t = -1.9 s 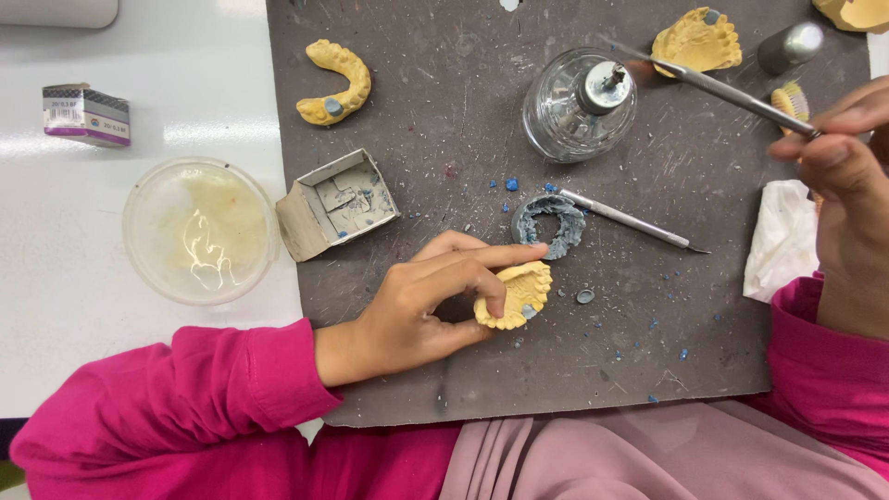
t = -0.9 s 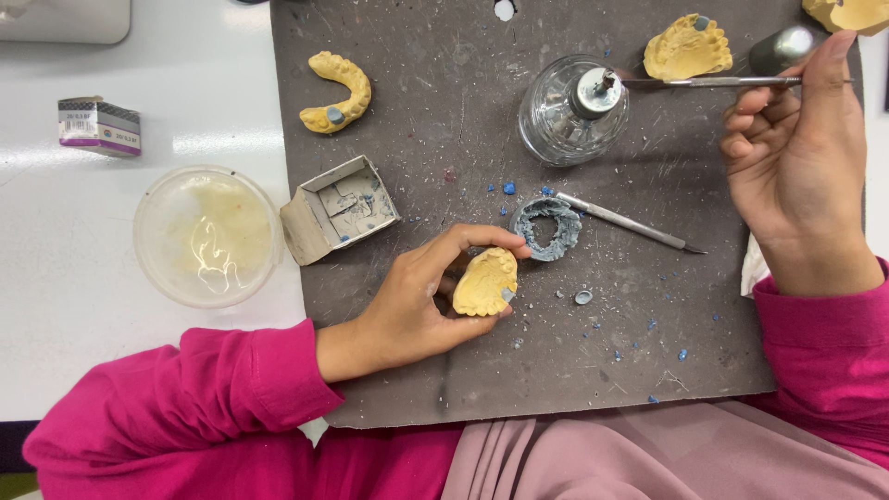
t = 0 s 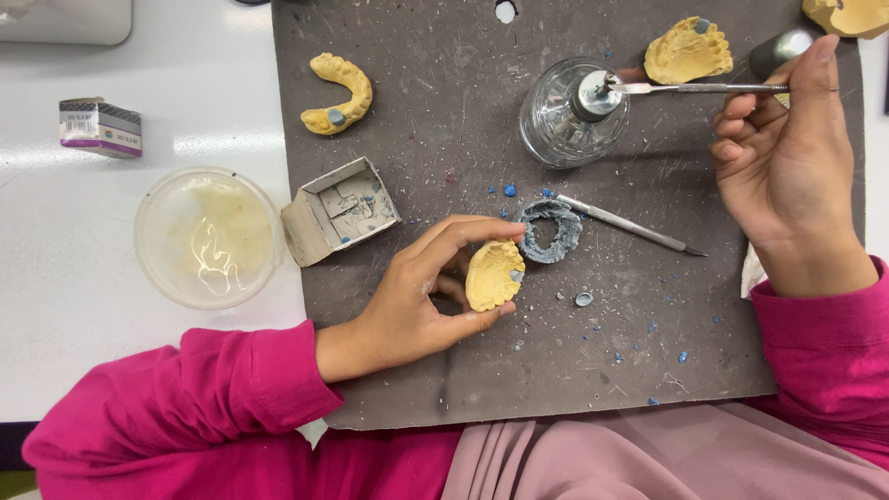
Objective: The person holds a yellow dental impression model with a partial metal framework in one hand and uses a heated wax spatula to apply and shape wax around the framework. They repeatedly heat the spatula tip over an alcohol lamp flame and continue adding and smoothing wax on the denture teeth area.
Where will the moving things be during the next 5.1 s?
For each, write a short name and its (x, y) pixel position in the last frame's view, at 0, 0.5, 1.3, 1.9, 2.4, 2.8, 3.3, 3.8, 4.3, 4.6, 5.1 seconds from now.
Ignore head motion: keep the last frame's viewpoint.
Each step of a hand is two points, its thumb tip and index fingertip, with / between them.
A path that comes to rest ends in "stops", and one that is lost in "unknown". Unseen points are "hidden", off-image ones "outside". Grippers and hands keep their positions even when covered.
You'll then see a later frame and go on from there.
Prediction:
double-ended metal wax spatula: (724, 87) (720, 82) (722, 83) (732, 87) (684, 144) (677, 138) (662, 131) (659, 135) (681, 131) (715, 160) (677, 213)
left hand: (507, 311)/(517, 228) (505, 310)/(515, 217) (505, 313)/(515, 218) (500, 310)/(513, 209) (498, 315)/(515, 214) (501, 314)/(515, 213) (502, 313)/(515, 213) (500, 314)/(514, 212) (502, 311)/(515, 211) (510, 319)/(517, 212) (513, 329)/(523, 218)
right hand: (833, 75)/(778, 112) (829, 74)/(779, 110) (832, 71)/(774, 111) (836, 75)/(781, 116) (767, 75)/(730, 129) (729, 76)/(698, 126) (687, 101)/(676, 109) (683, 101)/(675, 115) (726, 78)/(717, 118) (787, 110)/(763, 153) (720, 188)/(713, 189)

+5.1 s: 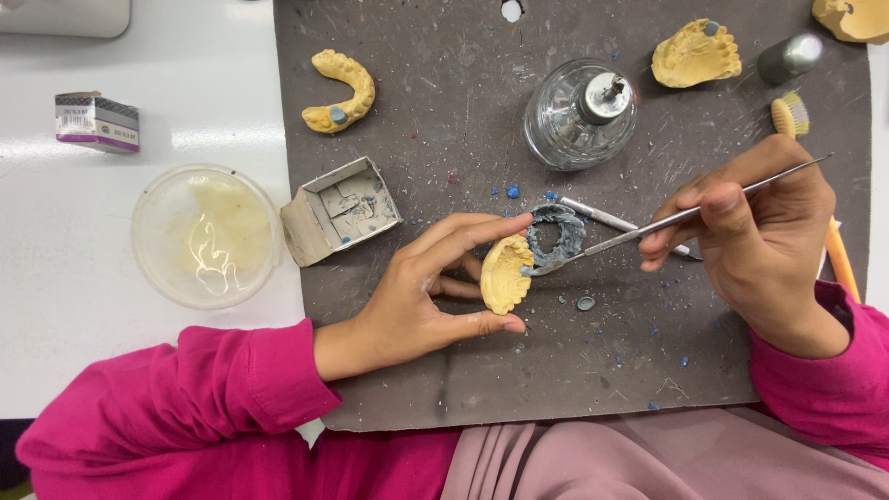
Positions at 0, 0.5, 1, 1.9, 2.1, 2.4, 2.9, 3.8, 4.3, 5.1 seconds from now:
double-ended metal wax spatula: (681, 217) (683, 222) (692, 236) stops
right hand: (725, 193)/(717, 193) (724, 202)/(713, 199) (734, 230)/(724, 207) (735, 233)/(716, 213) (733, 232)/(717, 212) (733, 235)/(711, 212) (734, 233)/(710, 214) (736, 234)/(714, 212) (740, 231)/(718, 209) (730, 238)/(709, 213)

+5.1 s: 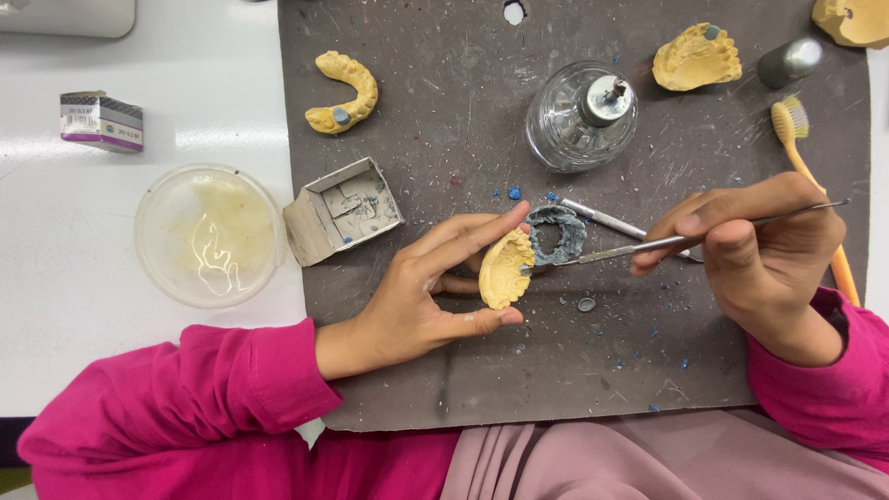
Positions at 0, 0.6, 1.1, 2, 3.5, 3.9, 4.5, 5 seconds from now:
double-ended metal wax spatula: (688, 237) (696, 241) (772, 113) (752, 88) (687, 138) (672, 143) (698, 148) (758, 84)
left hand: (513, 324)/(524, 210) (513, 323)/(527, 220) (508, 319)/(511, 213) (497, 296)/(503, 215) (509, 309)/(512, 204) (508, 309)/(515, 203) (512, 311)/(515, 204) (512, 313)/(520, 213)
right hand: (731, 240)/(709, 215) (749, 248)/(723, 217) (872, 134)/(809, 145) (847, 103)/(797, 118) (733, 98)/(709, 126) (714, 95)/(688, 124) (773, 88)/(733, 138) (869, 95)/(806, 113)

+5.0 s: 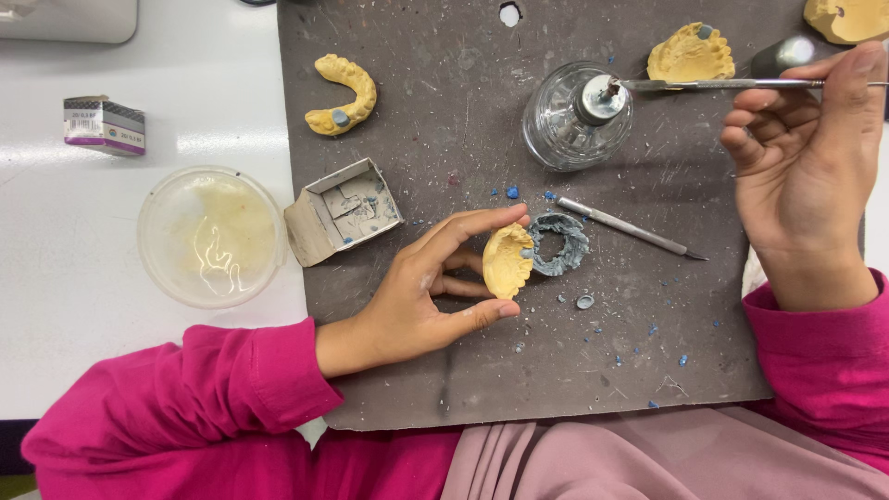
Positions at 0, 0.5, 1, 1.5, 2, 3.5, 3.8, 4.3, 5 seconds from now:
double-ended metal wax spatula: (753, 83) (743, 128) (689, 211) (691, 217) (691, 221) (684, 224) stops
right hand: (863, 93)/(801, 111) (850, 107)/(786, 139) (756, 189)/(725, 190) (758, 207)/(724, 195) (761, 216)/(724, 201) (748, 217)/(715, 204) (744, 217)/(711, 205) (747, 216)/(712, 206) (751, 219)/(705, 207)

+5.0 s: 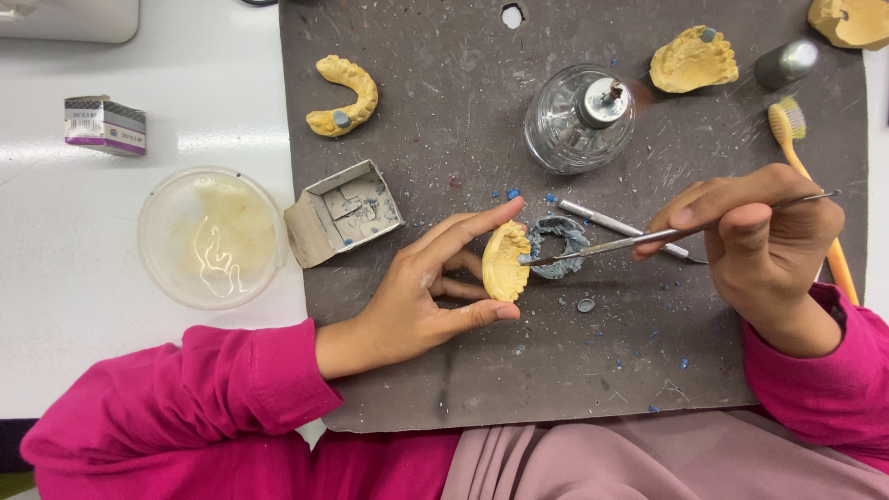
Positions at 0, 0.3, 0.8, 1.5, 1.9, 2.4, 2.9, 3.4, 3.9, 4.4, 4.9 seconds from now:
yellow dental model with blue wax tooth: (506, 261) (506, 262) (505, 264) (505, 258) (496, 251) (470, 243) (482, 250) (491, 259) (485, 267) (503, 273) (508, 278)
double-ended metal wax spatula: (683, 229) (681, 232) (683, 235) (736, 185) (743, 175) (761, 120) (745, 111) (742, 116) (755, 119) (671, 301) (622, 364)
left hand: (512, 316)/(515, 205) (513, 319)/(520, 205) (511, 319)/(519, 207) (501, 303)/(514, 204) (481, 287)/(503, 194) (439, 275)/(497, 181) (488, 291)/(502, 193) (505, 303)/(501, 210) (513, 313)/(489, 233) (518, 310)/(500, 248) (520, 311)/(501, 253)
right hand: (753, 223)/(707, 210) (746, 228)/(699, 214) (749, 236)/(705, 220) (872, 155)/(785, 185) (872, 152)/(794, 178) (873, 143)/(800, 161) (860, 135)/(794, 144) (864, 145)/(774, 145) (876, 149)/(784, 150) (652, 306)/(666, 278) (579, 350)/(606, 341)

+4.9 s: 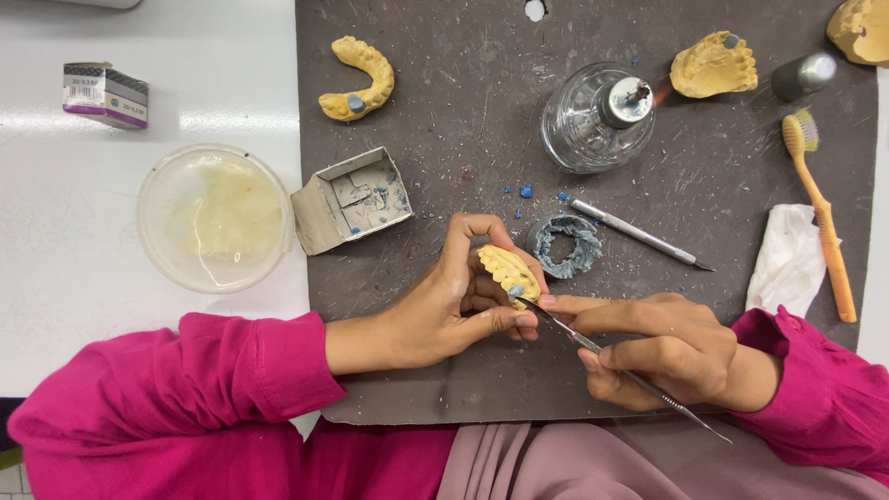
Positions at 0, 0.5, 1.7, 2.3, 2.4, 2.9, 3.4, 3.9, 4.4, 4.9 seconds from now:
right hand: (578, 351)/(606, 343) (574, 342)/(601, 341) (579, 336)/(613, 337) stops

